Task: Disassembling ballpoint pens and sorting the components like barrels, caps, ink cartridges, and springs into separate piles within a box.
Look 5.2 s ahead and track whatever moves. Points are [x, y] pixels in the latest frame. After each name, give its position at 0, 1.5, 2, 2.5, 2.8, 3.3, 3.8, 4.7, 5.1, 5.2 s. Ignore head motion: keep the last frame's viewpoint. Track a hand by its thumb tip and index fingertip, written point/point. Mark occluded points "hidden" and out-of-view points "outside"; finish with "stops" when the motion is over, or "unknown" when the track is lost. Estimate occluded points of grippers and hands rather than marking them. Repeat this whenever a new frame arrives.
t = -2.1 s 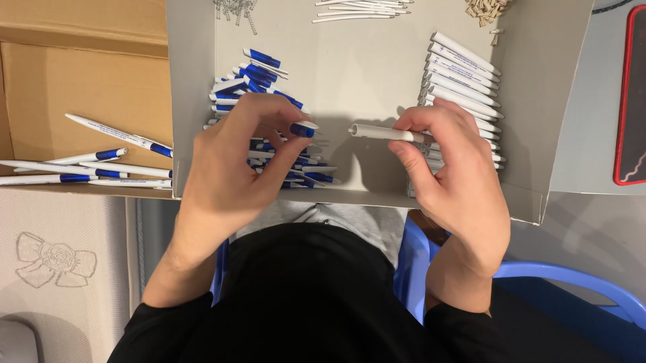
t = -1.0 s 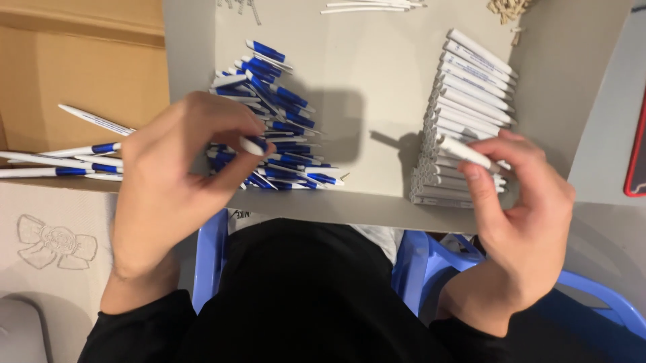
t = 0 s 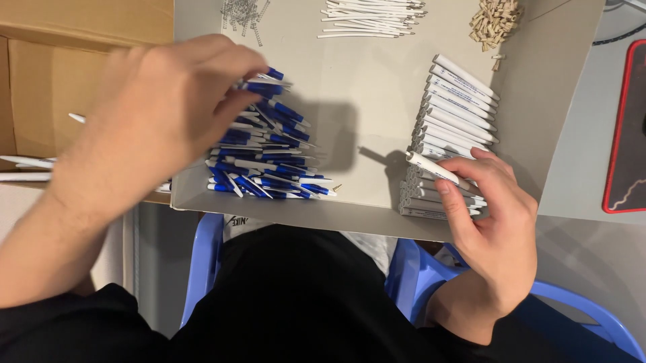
white pen barrel: [440, 171] [446, 177] [457, 181] [450, 179] [442, 181] [432, 193] [437, 188] [461, 156] [455, 156] [453, 158]
thin white ink cartridge: hidden hidden hidden hidden hidden [371, 188] [353, 181] [314, 141] stops
left hand: [259, 96]/[255, 86] [345, 179]/[345, 196] unknown
right hand: [443, 180]/[444, 170] [448, 185]/[452, 179] [458, 185]/[461, 180] [455, 183]/[454, 178] [454, 183]/[451, 173] [447, 179]/[435, 179] [451, 181]/[444, 179] [479, 161]/[476, 151] [466, 163]/[467, 151] [468, 165]/[465, 153]

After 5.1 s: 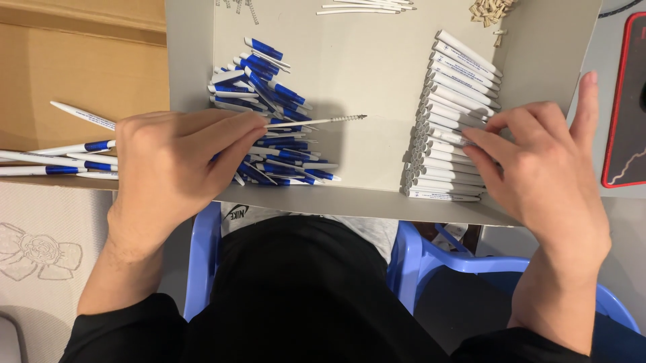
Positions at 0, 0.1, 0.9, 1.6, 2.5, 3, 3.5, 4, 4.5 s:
thin white ink cartridge: [315, 122] [316, 123] [343, 141] [304, 93] hidden hidden hidden hidden hidden
small metal spring: [346, 118] [346, 120] [384, 148] [417, 143] [402, 139] hidden hidden hidden hidden
left hand: [257, 119]/[259, 125] [258, 121]/[260, 124] [294, 128]/[287, 140] [269, 83]/[224, 128] [353, 76]/[363, 76] [382, 150]/[396, 142] [295, 8]/[281, 17] outside outside
right hand: [468, 143]/[469, 131] [470, 145]/[467, 133] [405, 144]/[403, 159] [428, 147]/[436, 154] [418, 145]/[420, 155] [427, 144]/[426, 156] [423, 151]/[418, 150] [424, 154]/[418, 160] [419, 157]/[415, 161]

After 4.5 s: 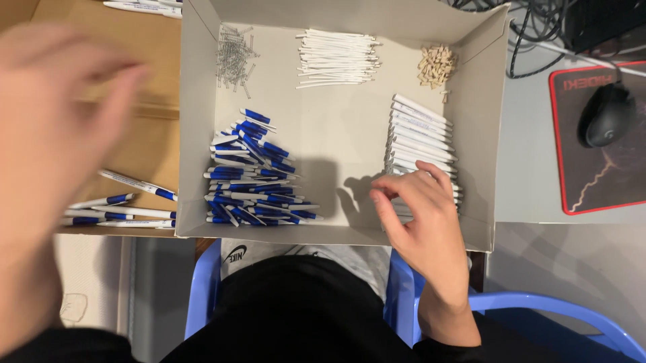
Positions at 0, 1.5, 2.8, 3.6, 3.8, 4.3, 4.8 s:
white pen barrel: [123, 178] [229, 181] [326, 194] [350, 179] [350, 180] [347, 183] [348, 190]
blue and white pen cap: [165, 194] [282, 166] hidden [304, 172] [306, 172] [307, 175] [307, 185]
left hand: [142, 65]/[138, 68] [230, 188]/[235, 156] [332, 197]/[339, 181] [299, 181]/[308, 157] [301, 186]/[312, 167] [301, 182]/[313, 169] [303, 190]/[314, 182]
right hand: [377, 191]/[375, 194] [383, 192]/[378, 192] [347, 203]/[350, 166] [377, 175]/[373, 177] [380, 170]/[372, 184] [376, 176]/[370, 194] [377, 181]/[371, 195]

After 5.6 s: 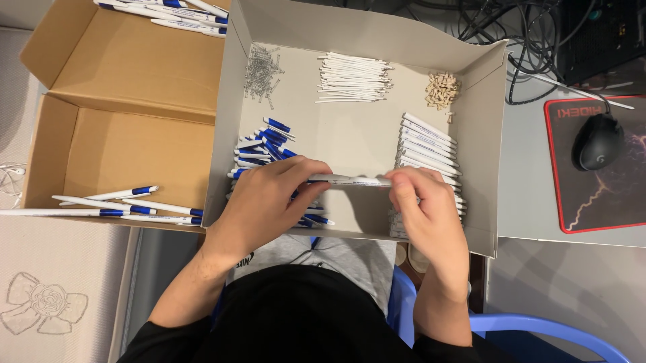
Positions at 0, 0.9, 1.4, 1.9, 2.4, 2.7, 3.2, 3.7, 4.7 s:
right hand: [398, 172]/[385, 190] [384, 182]/[383, 173] [383, 183]/[383, 183] [388, 180]/[381, 196] [393, 178]/[380, 178] [388, 183]/[381, 182] [386, 180]/[384, 160] [385, 185]/[381, 175] [376, 185]/[366, 179]

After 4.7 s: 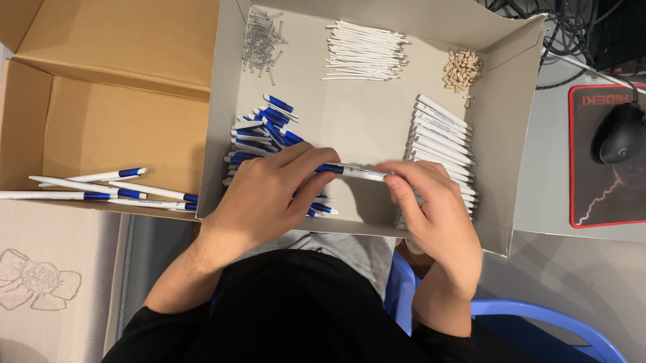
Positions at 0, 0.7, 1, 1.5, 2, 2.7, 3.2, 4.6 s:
white pen barrel: [376, 175] [379, 176] [376, 177] [384, 173] [387, 180] [394, 184] [420, 178] [438, 161]
blue and white pen cap: [329, 168] [331, 169] [331, 170] [333, 170] [321, 166] [295, 199] [257, 203] [255, 193]
thin white ink cartridge: hidden hidden hidden hidden hidden [342, 186] [336, 180] [337, 166]
small metal spring: hidden hidden hidden hidden hidden hidden [371, 180] [369, 164]
left hand: [328, 172]/[344, 158] [328, 173]/[343, 159] [330, 175]/[343, 161] [328, 175]/[341, 161] [318, 177]/[325, 155] [318, 190]/[321, 192] [283, 186]/[289, 182] [278, 175]/[284, 173]
right hand: [389, 178]/[377, 171] [382, 187]/[383, 163] [385, 182]/[374, 176] [388, 179]/[385, 169] [393, 184]/[392, 178] [402, 187]/[401, 178] [426, 178]/[429, 177] [449, 165]/[453, 162]

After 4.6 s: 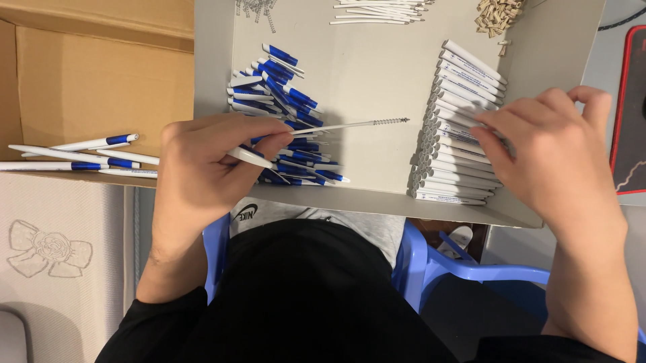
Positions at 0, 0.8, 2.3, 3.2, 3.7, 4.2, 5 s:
blue and white pen cap: [252, 158] [253, 163] [268, 156] [277, 159] [279, 158] [274, 135] [363, 159]
thin white ink cartridge: [348, 125] [346, 136] [331, 116] hidden hidden hidden hidden
small metal spring: [388, 121] [381, 136] [285, 13] [285, 13] hidden hidden hidden
left hand: [279, 137]/[286, 135] [275, 139]/[286, 137] [260, 133]/[284, 131] [286, 135]/[292, 127] [290, 140]/[290, 124] [286, 139]/[256, 120] [354, 152]/[378, 145]
right hand: [477, 123]/[483, 120] [404, 142]/[410, 142] [319, 81]/[308, 72] unknown

